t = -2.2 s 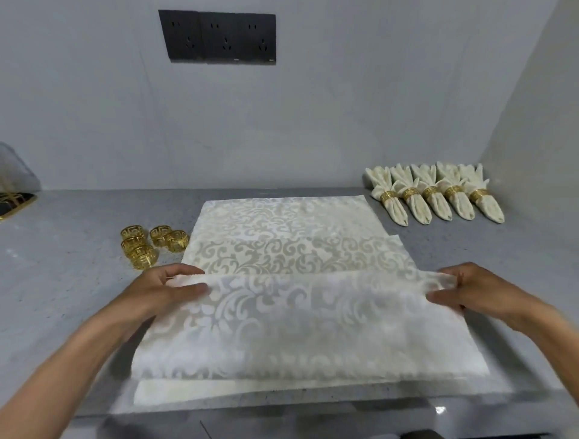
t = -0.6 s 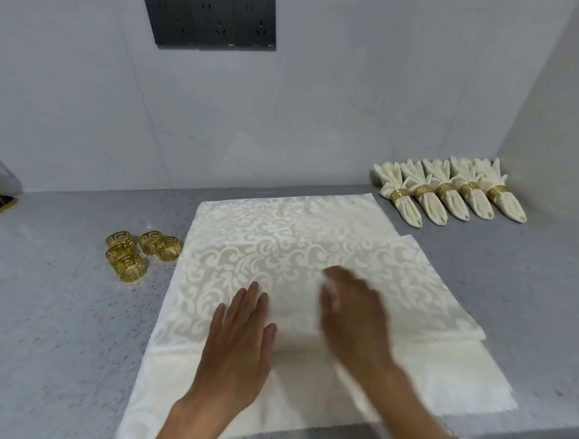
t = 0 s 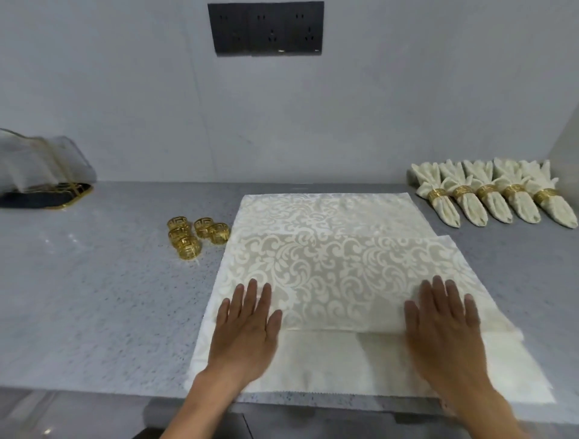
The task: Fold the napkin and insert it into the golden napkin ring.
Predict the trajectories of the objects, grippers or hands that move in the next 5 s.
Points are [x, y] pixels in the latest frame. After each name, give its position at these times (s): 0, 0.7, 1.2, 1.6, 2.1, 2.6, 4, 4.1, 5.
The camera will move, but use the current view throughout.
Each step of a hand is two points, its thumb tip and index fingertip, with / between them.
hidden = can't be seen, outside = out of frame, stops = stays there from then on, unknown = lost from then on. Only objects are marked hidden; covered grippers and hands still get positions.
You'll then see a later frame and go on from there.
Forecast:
cream patterned cloth napkin: [348, 282] [353, 284] [367, 284] [365, 289] [365, 289] [365, 287] [368, 282] [359, 287] [352, 294]
left hand: [277, 307]/[267, 278] [261, 244]/[260, 238] [318, 276]/[307, 263] [240, 321]/[241, 301] [227, 335]/[233, 324] [285, 284]/[291, 262] [315, 302]/[310, 271] [327, 324]/[323, 296] [345, 339]/[363, 328]
right hand: [417, 302]/[429, 288] [325, 315]/[332, 307] [323, 258]/[329, 272] [335, 288]/[341, 279] [351, 302]/[341, 300] [348, 301]/[340, 301] [451, 248]/[464, 255] [437, 264]/[443, 268] [385, 287]/[370, 283]

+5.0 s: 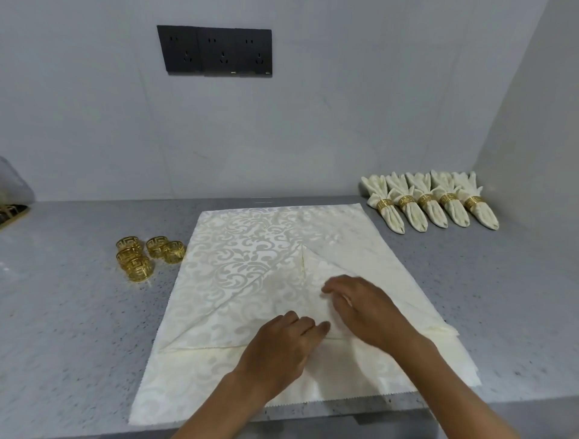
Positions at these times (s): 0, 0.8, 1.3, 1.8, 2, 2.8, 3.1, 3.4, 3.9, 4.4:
cream patterned cloth napkin: [306, 303] [305, 311] [308, 310] [305, 306] [307, 303] [322, 303] stops
left hand: [300, 348]/[317, 336] [306, 379]/[317, 373] [307, 373]/[317, 371] [313, 370]/[320, 372] [317, 343]/[318, 350] [261, 294]/[257, 302] [262, 287]/[257, 295] [262, 288]/[256, 296] [266, 289]/[286, 265] [298, 302]/[304, 295]
right hand: [334, 294]/[322, 292] [327, 278]/[332, 257] [384, 287]/[386, 264] [314, 307]/[310, 316] [310, 311]/[321, 328] [307, 321]/[330, 346] [307, 319]/[318, 329] [303, 319]/[315, 326] [308, 321]/[319, 334] [311, 324]/[317, 336]

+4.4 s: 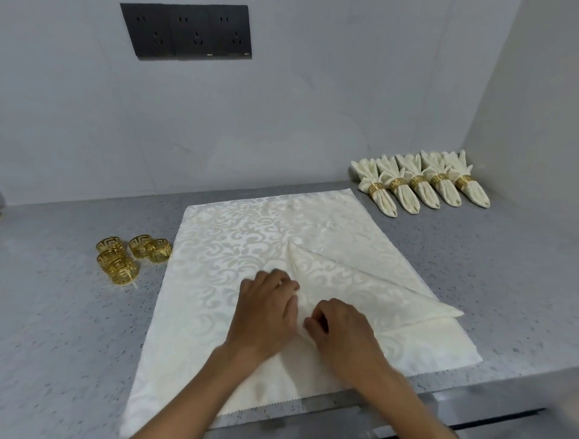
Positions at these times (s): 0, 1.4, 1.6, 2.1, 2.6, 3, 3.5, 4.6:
cream patterned cloth napkin: [317, 290] [304, 283] [301, 281] [296, 284] [301, 291] [316, 307] [314, 308] [320, 313]
left hand: [292, 294]/[298, 286] [325, 355]/[315, 359] [320, 342]/[318, 326] [322, 362]/[315, 360] [259, 275]/[260, 263] [293, 336]/[291, 318] [288, 339]/[293, 317] [312, 298]/[312, 273]
right hand: [307, 316]/[313, 328] [339, 243]/[334, 249] [304, 245]/[316, 254] [307, 246]/[299, 247] [342, 297]/[337, 294] [336, 299]/[337, 289] [328, 322]/[332, 314] [336, 325]/[335, 316]

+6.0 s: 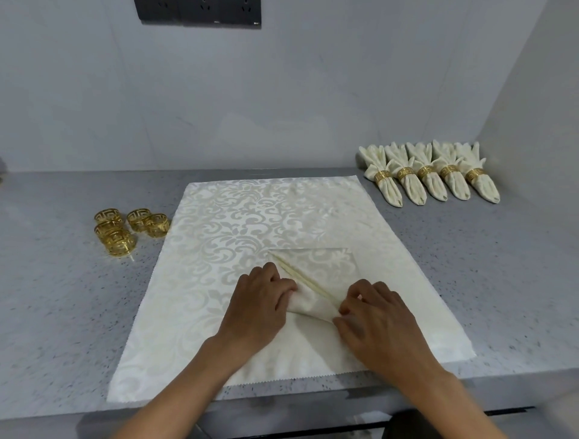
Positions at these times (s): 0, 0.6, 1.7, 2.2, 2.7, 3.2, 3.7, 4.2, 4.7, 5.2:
cream patterned cloth napkin: [315, 285] [319, 309] [301, 309] [299, 314] [293, 322] [314, 331] [312, 324] [314, 314] [289, 318] [309, 333]
left hand: [290, 289]/[297, 294] [285, 294]/[293, 297] [302, 327]/[295, 321] [292, 328]/[297, 329] [282, 317]/[296, 322] [307, 327]/[309, 318] [295, 357]/[296, 325] [280, 339]/[277, 334] [283, 312]/[284, 309] [313, 313]/[317, 277]
right hand: [340, 316]/[350, 322] [271, 354]/[269, 343] [313, 305]/[309, 293] [309, 290]/[323, 299] [253, 403]/[273, 398] [348, 326]/[344, 321] [355, 332]/[347, 322] [362, 334]/[357, 333] [321, 305]/[310, 281] [315, 309]/[307, 274]

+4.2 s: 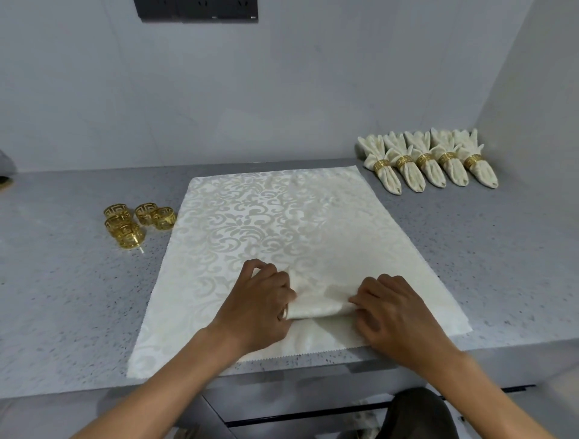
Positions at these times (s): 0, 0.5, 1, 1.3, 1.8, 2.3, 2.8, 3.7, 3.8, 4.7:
cream patterned cloth napkin: [317, 295] [293, 300] [313, 313] [322, 298] [305, 300] [303, 301] [309, 286] [318, 281] stops
left hand: [285, 319]/[282, 315] [288, 294]/[288, 292] [316, 295]/[319, 261] [311, 306]/[305, 264] [316, 318]/[301, 263] [296, 331]/[305, 290] [293, 291]/[281, 287] [284, 279]/[294, 266] [277, 284]/[298, 275] [293, 293]/[299, 290]
right hand: [363, 312]/[358, 312] [323, 285]/[313, 265] [317, 290]/[309, 259] [340, 287]/[339, 256] [331, 325]/[315, 299] [330, 319]/[316, 298] [347, 289]/[330, 286] [358, 280]/[353, 281] [360, 280]/[356, 281] [346, 283]/[335, 276]

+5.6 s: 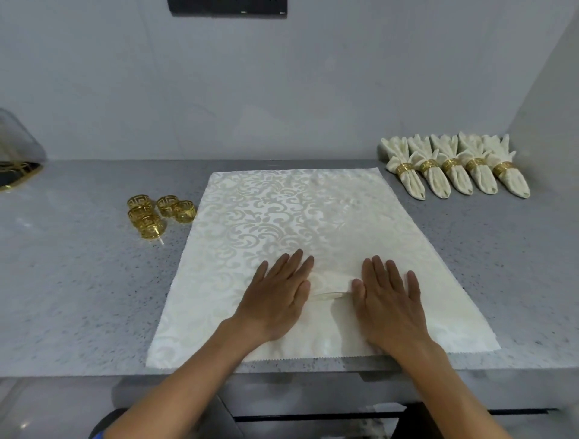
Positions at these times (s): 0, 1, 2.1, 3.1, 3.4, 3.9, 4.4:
cream patterned cloth napkin: [330, 286] [291, 286] [329, 279] [327, 284] [327, 278] [326, 279] [344, 282]
golden napkin ring: [151, 227] [156, 225] [316, 272] [347, 277] [341, 274] [340, 282] [336, 281]
left hand: [304, 282]/[311, 255] [161, 230]/[159, 243] [299, 292]/[304, 274] [316, 296]/[313, 285] [308, 282]/[319, 262] [307, 277]/[320, 270] [341, 289]/[341, 269]
right hand: [362, 276]/[370, 252] [301, 307]/[289, 273] [315, 285]/[316, 257] [338, 293]/[336, 274] [338, 292]/[334, 265] [353, 298]/[348, 275] [367, 285]/[361, 280]

